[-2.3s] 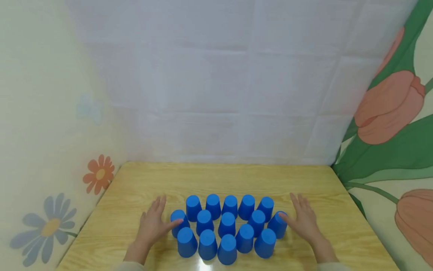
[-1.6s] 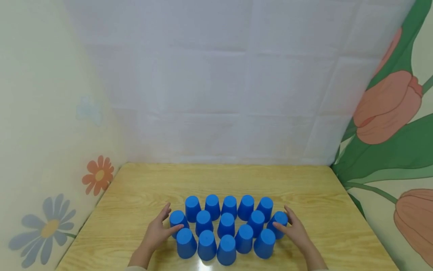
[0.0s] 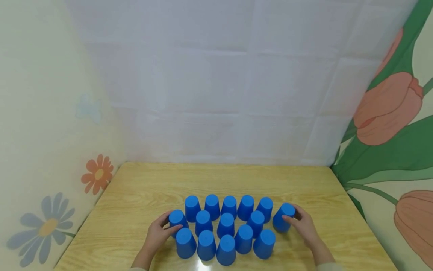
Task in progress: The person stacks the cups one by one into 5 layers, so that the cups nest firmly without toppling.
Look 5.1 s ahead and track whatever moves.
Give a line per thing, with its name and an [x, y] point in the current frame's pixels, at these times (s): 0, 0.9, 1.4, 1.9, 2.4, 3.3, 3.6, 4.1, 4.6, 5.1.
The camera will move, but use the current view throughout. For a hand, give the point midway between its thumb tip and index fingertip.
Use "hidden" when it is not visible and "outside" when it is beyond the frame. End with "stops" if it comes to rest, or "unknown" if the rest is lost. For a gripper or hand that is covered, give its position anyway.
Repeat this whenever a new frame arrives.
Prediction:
blue plastic cup: [284, 217] [281, 191] [268, 182] [253, 178] [243, 180] [234, 185] stops
blue plastic cup: [178, 222] hidden hidden hidden hidden [179, 223] [179, 223] [179, 223] [174, 221] [170, 218]
right hand: [270, 206] [266, 183] [254, 174] [239, 170] [230, 172] [221, 178] [220, 179] [221, 176] [222, 170] [230, 171]

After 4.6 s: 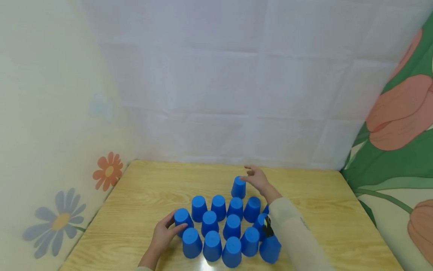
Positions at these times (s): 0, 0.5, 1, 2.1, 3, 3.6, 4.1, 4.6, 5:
blue plastic cup: [181, 220] [177, 217] [174, 205] [194, 176] [211, 177] [219, 180] [220, 183] [224, 185] [223, 186]
right hand: [229, 171] [237, 173] [250, 187] [263, 222] [256, 229] [254, 236] stops

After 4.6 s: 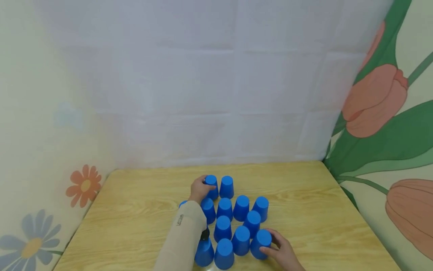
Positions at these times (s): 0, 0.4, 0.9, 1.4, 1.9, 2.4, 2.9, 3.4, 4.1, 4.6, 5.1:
blue plastic cup: [261, 245] [261, 244] [261, 244] [261, 245] [265, 243] [271, 234] [274, 216] [266, 205] [256, 189] [252, 182] [249, 181]
left hand: [197, 180] [196, 181] [196, 180] [194, 177] [190, 167] [193, 158] [200, 172] [202, 194] [211, 220] [216, 229] [221, 234]

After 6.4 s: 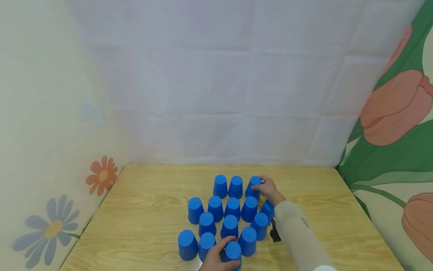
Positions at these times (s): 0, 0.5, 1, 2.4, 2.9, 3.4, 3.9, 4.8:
blue plastic cup: [231, 256] [232, 256] [232, 256] [229, 250] [227, 240] [218, 214] [212, 195] [203, 179]
left hand: [225, 247] [224, 247] [224, 247] [221, 238] [218, 229] [210, 204] [201, 184] [192, 169]
right hand: [240, 181] [239, 183] [240, 181] [253, 176] [259, 182] [256, 196] [252, 212] [244, 225]

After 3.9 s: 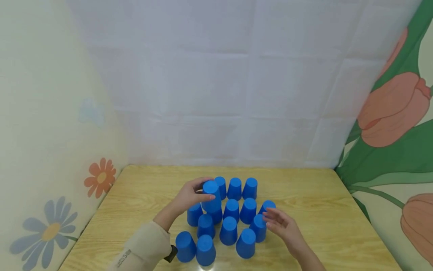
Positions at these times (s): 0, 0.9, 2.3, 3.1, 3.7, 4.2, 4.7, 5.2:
blue plastic cup: [211, 196] [202, 180] [202, 184] [204, 188] stops
blue plastic cup: [246, 243] [246, 243] [245, 243] [244, 243] [243, 243] [243, 243] [246, 237] [251, 226]
left hand: [200, 185] [191, 170] [190, 175] [192, 180] [191, 180] [191, 179] [188, 173] [187, 162]
right hand: [252, 213] [244, 227] [232, 231] [231, 231] [229, 231] [229, 231] [233, 224] [238, 215]

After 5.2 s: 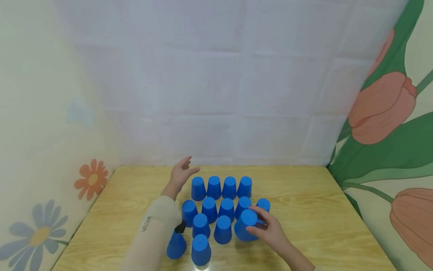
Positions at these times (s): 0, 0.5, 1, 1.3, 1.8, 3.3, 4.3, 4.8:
blue plastic cup: [246, 225] [255, 209] [259, 199] [261, 192] [266, 184] [262, 187] stops
left hand: [182, 162] [180, 165] [171, 176] [165, 189] [163, 207] [163, 232] stops
right hand: [233, 214] [243, 199] [246, 190] [250, 182] [253, 176] [250, 180] stops

